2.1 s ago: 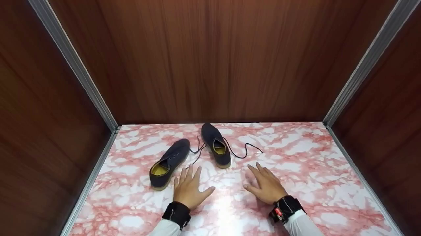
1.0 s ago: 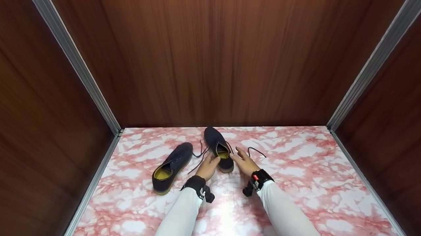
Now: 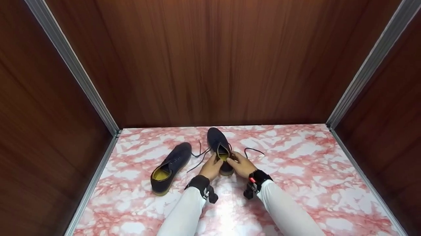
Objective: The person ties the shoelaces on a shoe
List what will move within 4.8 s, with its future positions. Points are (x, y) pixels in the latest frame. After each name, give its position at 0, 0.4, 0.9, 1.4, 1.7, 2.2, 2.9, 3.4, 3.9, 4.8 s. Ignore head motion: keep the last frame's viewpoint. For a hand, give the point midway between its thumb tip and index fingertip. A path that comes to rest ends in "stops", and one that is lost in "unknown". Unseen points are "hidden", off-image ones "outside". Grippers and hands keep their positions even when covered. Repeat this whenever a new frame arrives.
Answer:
navy shoe with yellow lining: (221, 150) (224, 156) (228, 168) (229, 177) (228, 181) stops
dark shoelace: (230, 147) (230, 147) (230, 147) (230, 147) (230, 147) (230, 147) (230, 147) (230, 147) (241, 185) (244, 185)
left hand: (222, 153) (225, 160) (228, 173) (228, 184) (227, 188) (223, 185) (216, 177) (215, 171) (214, 173) (212, 176)
right hand: (232, 153) (234, 160) (238, 173) (239, 186) (238, 190) (242, 187) (257, 170) (258, 172) stops

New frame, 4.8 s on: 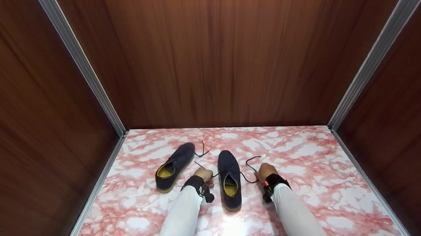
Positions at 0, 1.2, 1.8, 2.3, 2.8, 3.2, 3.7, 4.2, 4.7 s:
dark shoelace: (241, 173) (241, 173) (248, 172) (246, 170) (244, 168) (245, 160) (239, 158) stops
left hand: (214, 174) (216, 152) (243, 158) (236, 159) (238, 157) (243, 163) (240, 162) (240, 158) (239, 158)
right hand: (261, 173) (265, 157) (264, 147) (264, 147) (262, 142) (252, 134) (243, 137) (253, 157) (246, 167)

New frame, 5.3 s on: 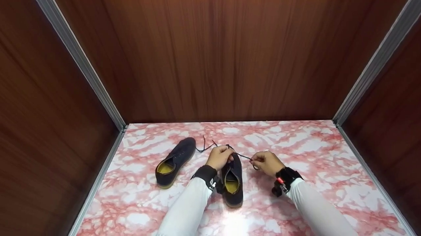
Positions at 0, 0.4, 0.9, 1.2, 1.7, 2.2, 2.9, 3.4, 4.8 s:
dark shoelace: (239, 155) (239, 156) (239, 156) (237, 155) (235, 155) (234, 156) (231, 162) stops
left hand: (237, 150) (232, 151) (233, 153) (233, 153) (233, 154) (233, 155) (231, 156) (228, 158) (228, 159)
right hand: (254, 161) (258, 160) (257, 158) (255, 155) (248, 152) (243, 152) (237, 160) (240, 163) (242, 163)

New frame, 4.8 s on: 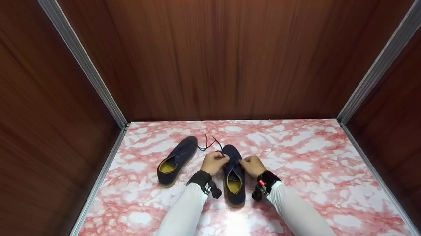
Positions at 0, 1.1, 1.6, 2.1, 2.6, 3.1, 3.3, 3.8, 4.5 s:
dark shoelace: (233, 163) (239, 158) (241, 159) (239, 162) (238, 162) (239, 160) (237, 161) (235, 163) (235, 166)
left hand: (230, 158) (231, 158) (232, 157) (232, 158) (232, 158) (234, 152) (230, 146) (223, 144) (226, 148)
right hand: (245, 162) (261, 143) (265, 138) (249, 160) (247, 161) (258, 140) (255, 141) (247, 143) (250, 143)

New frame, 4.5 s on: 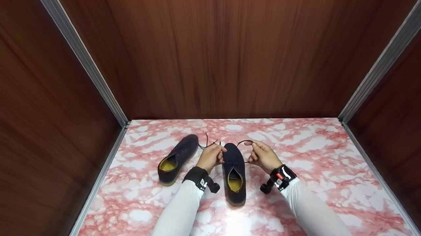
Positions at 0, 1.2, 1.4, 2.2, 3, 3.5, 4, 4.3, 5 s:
dark shoelace: (236, 165) (235, 168) (235, 167) (235, 166) (235, 165) (236, 164) (234, 163) (228, 160) (224, 161)
left hand: (227, 147) (220, 155) (222, 153) (221, 145) (225, 148) (227, 159) stops
right hand: (251, 142) (261, 151) (259, 150) (261, 152) (259, 151) (258, 145) (251, 138) (232, 137) (233, 160)

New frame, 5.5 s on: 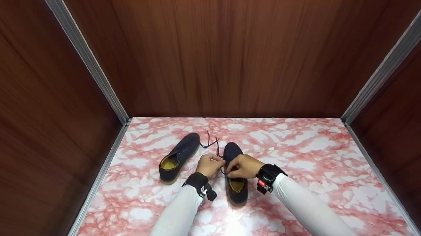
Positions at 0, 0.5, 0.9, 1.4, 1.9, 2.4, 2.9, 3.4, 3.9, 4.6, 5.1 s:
dark shoelace: (224, 163) (225, 162) (224, 160) (224, 160) (226, 158) (228, 158) (229, 159) (229, 160) (229, 162) (232, 162) (238, 166)
left hand: (226, 159) (226, 160) (219, 157) (224, 157) (224, 158) (224, 157) (225, 154) (225, 155) (225, 158) (229, 153) (235, 160)
right hand: (231, 173) (233, 169) (237, 160) (237, 159) (240, 154) (242, 149) stops

